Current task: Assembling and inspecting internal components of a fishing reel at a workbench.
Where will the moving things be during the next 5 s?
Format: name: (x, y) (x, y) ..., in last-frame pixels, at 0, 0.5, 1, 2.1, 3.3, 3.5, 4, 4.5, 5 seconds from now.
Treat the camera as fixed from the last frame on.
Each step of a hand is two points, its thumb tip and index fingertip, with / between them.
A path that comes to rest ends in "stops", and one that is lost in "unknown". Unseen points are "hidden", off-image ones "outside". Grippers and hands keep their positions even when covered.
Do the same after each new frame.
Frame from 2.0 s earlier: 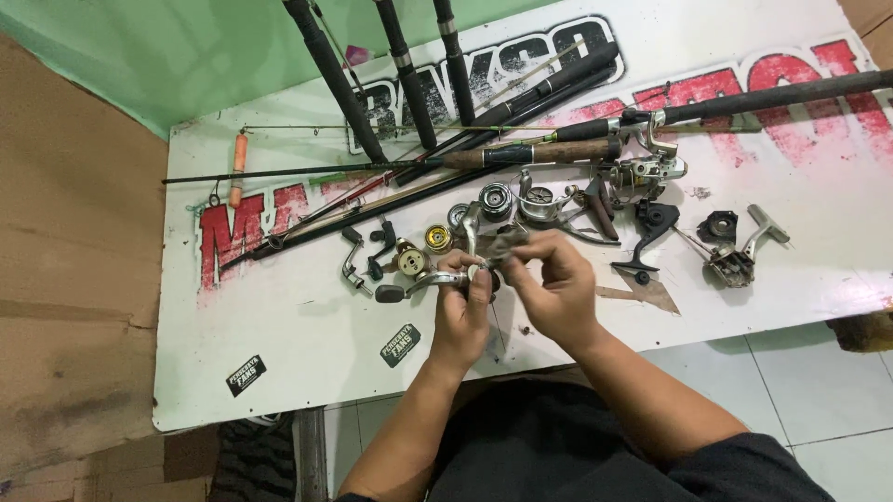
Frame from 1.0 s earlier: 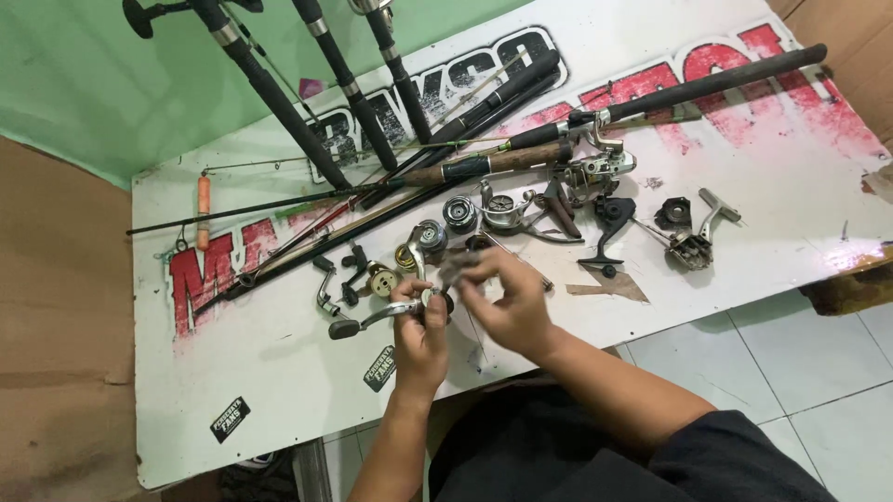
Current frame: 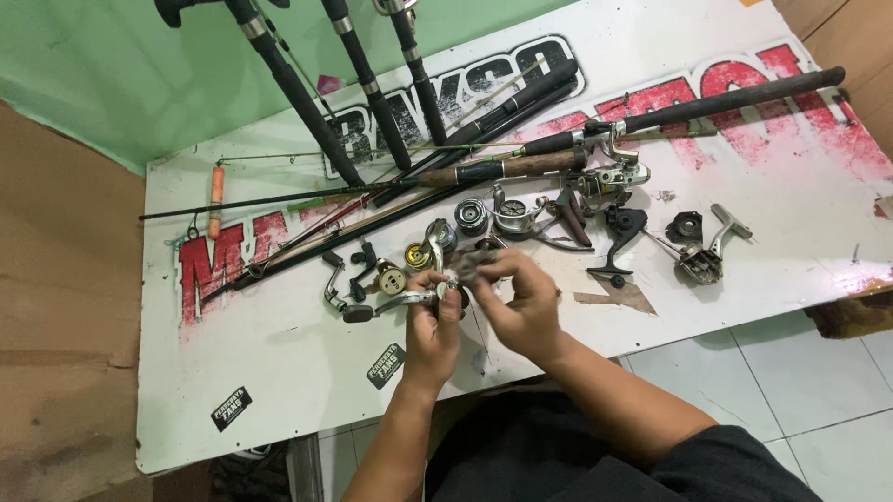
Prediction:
gray piece of sandpaper: (470, 264) (465, 265) (465, 271) (473, 267) (458, 302) (460, 304) (453, 308) (449, 308) (458, 305)
left hand: (453, 293)/(446, 281) (447, 290)/(444, 280) (445, 293)/(445, 281) (450, 292)/(450, 281) (421, 286)/(438, 271) (427, 288)/(448, 274) (420, 290)/(441, 275) (419, 289)/(439, 274) (430, 289)/(448, 277)
right hand: (475, 283)/(484, 272) (476, 281)/(483, 270) (474, 285)/(482, 274) (478, 283)/(482, 273) (467, 313)/(466, 300) (470, 312)/(464, 296) (470, 315)/(463, 301) (462, 320)/(458, 305) (471, 316)/(469, 300)

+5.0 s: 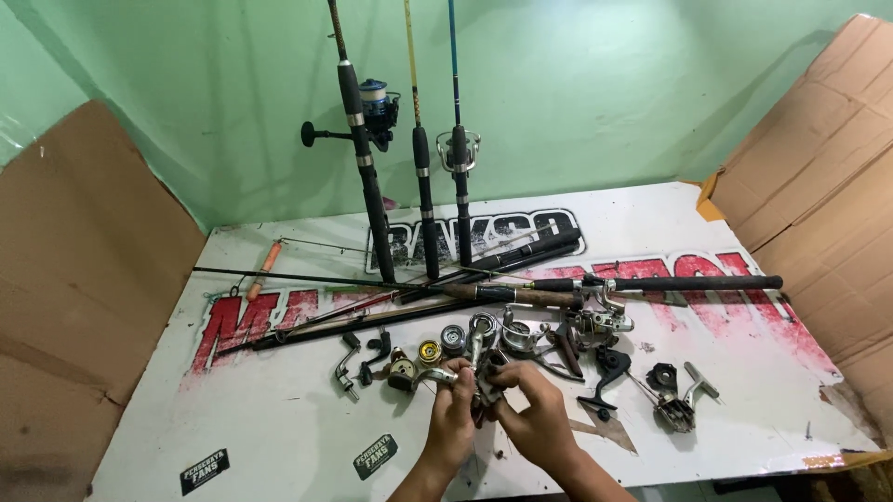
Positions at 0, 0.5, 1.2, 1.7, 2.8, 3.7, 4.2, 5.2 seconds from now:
silver fishing reel body with crank handle: (473, 382) (472, 381) (473, 383) (470, 390) (466, 390) (452, 398) (451, 401) (453, 407)
gray piece of sandpaper: (488, 386) (486, 389) (487, 391) (488, 394) (495, 380) (492, 352) (493, 353) (491, 362)
left hand: (462, 372)/(473, 369) (457, 371)/(470, 367) (459, 372)/(472, 370) (458, 378)/(467, 373) (446, 373)/(470, 380) (424, 376)/(473, 370) (419, 380)/(473, 374) (424, 386)/(473, 383)
right hand: (497, 399)/(500, 382) (495, 401)/(497, 384) (494, 401)/(500, 387) (496, 406)/(499, 389) (502, 389)/(502, 370) (491, 375)/(490, 358) (495, 384)/(492, 364) (497, 387)/(494, 370)

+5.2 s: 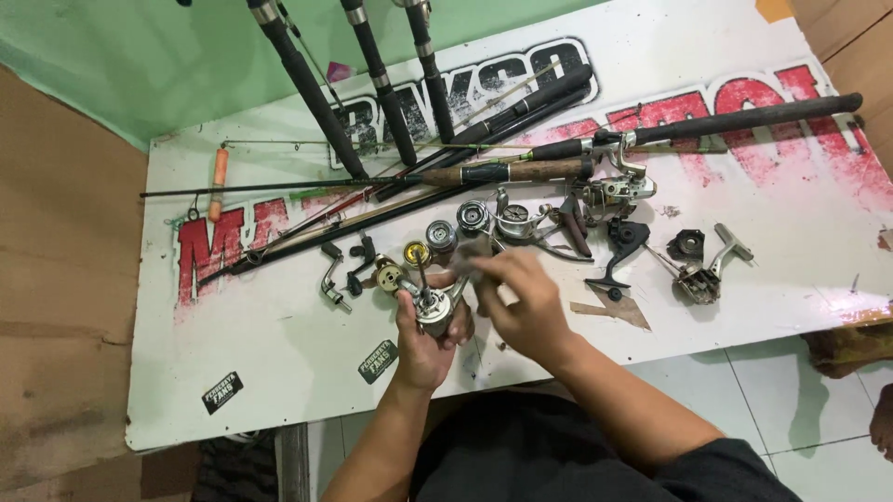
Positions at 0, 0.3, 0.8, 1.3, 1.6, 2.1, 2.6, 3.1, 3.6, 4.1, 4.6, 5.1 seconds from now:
gray piece of sandpaper: (470, 258) (477, 256) (479, 260) (479, 263) (475, 261) (470, 270) (464, 277) (460, 272) (469, 265) (467, 259) (459, 269) (466, 263)
left hand: (397, 292)/(456, 278) (397, 293)/(456, 276) (396, 295)/(463, 271) (395, 297)/(456, 280) (398, 294)/(457, 279) (402, 294)/(461, 282) (401, 294)/(456, 295) (399, 295)/(457, 296) (398, 292)/(459, 281) (395, 287)/(453, 276) (399, 284)/(453, 283) (398, 283)/(458, 276)

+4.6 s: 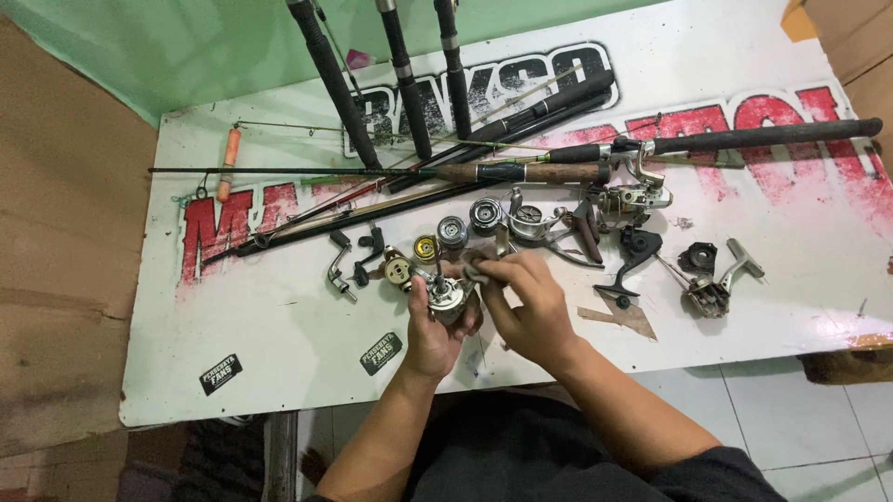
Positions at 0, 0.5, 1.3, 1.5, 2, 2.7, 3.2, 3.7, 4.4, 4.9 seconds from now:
silver fishing reel body with crank handle: (446, 296) (448, 295) (448, 289) (450, 290) (455, 279) (451, 288) (449, 299) (453, 297) (463, 286) (480, 280)
gray piece of sandpaper: (476, 265) (483, 260) (485, 250) (486, 253) (489, 242) (493, 245) (492, 256) (493, 259) (489, 288) (507, 276)
left hand: (411, 277)/(466, 279) (411, 276)/(471, 272) (412, 272)/(470, 264) (416, 269)/(470, 266) (422, 261)/(479, 256) (416, 269)/(474, 261) (414, 279)/(472, 274) (416, 280)/(472, 276) (433, 277)/(466, 244) (484, 286)/(477, 239)
right hand: (487, 281)/(484, 263) (494, 277)/(489, 257) (497, 269)/(493, 252) (500, 270)/(493, 249) (496, 263)/(489, 241) (501, 265)/(497, 249) (499, 282)/(494, 264) (502, 281)/(499, 266) (492, 306)/(491, 292) (507, 290)/(509, 276)

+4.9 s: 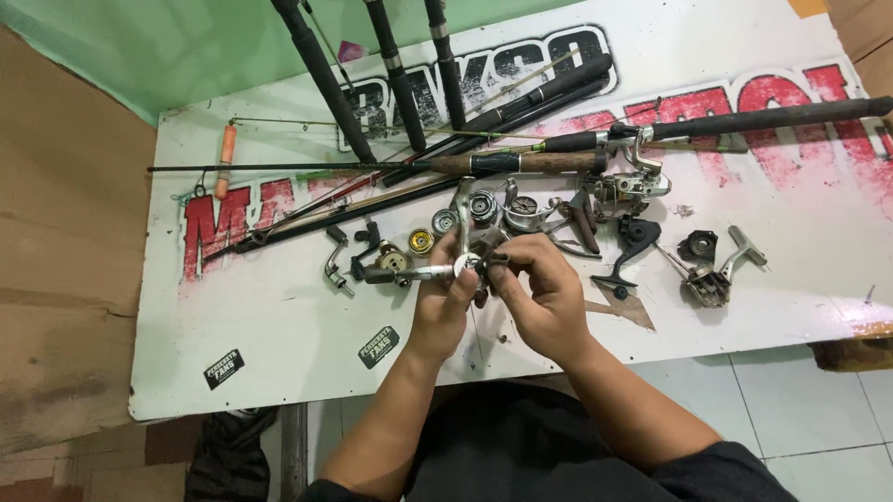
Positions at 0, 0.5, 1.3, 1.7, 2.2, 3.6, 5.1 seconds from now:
silver fishing reel body with crank handle: (467, 266) (447, 279) (448, 286) (443, 286) (443, 294) (430, 291) (451, 291)
gray piece of sandpaper: (493, 262) (479, 263) (488, 260) (484, 262) (487, 266) (494, 255) (451, 271)
left hand: (469, 273)/(466, 226) (465, 283)/(455, 264) (471, 289)/(461, 271) (464, 290)/(455, 273) (468, 299)/(458, 277) (462, 288)/(439, 266) (447, 287)/(449, 260)
right hand: (494, 276)/(494, 261) (485, 280)/(477, 272) (492, 267)/(486, 265) (491, 269)/(485, 265) (492, 271)/(485, 264) (501, 271)/(500, 253) (477, 294)/(464, 279)

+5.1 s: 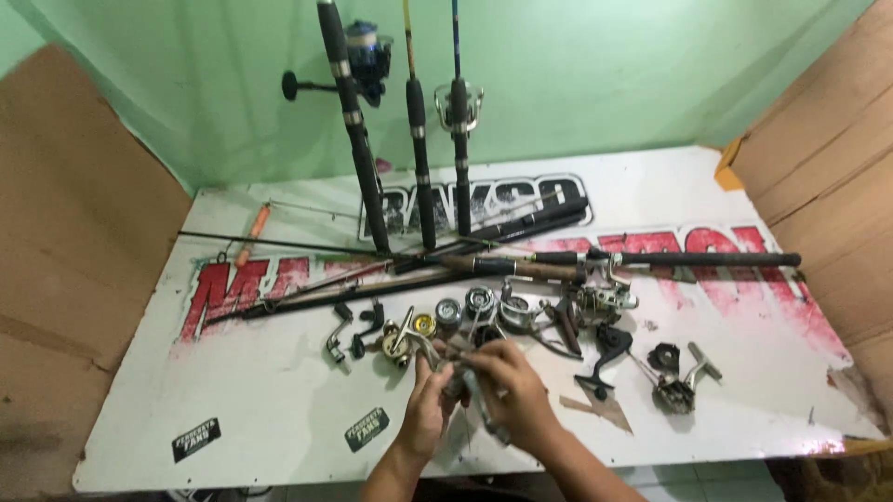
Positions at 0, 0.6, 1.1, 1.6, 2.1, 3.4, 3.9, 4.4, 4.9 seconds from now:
gray piece of sandpaper: (455, 351) (474, 350) (473, 342) (470, 350) (469, 348) (469, 347) (470, 345) (466, 339) (468, 332)
left hand: (447, 369)/(449, 345) (450, 358)/(458, 352) (467, 375)/(457, 351) (477, 385)/(451, 345) (477, 392)/(454, 347) (475, 385)/(452, 345) (480, 382)/(457, 344) (473, 371)/(448, 338) (479, 367)/(454, 333)
right hand: (477, 376)/(468, 359) (489, 368)/(486, 350) (488, 367)/(482, 351) (487, 377)/(476, 359) (483, 375)/(472, 361) (486, 371)/(480, 357) (485, 371)/(478, 350) stops

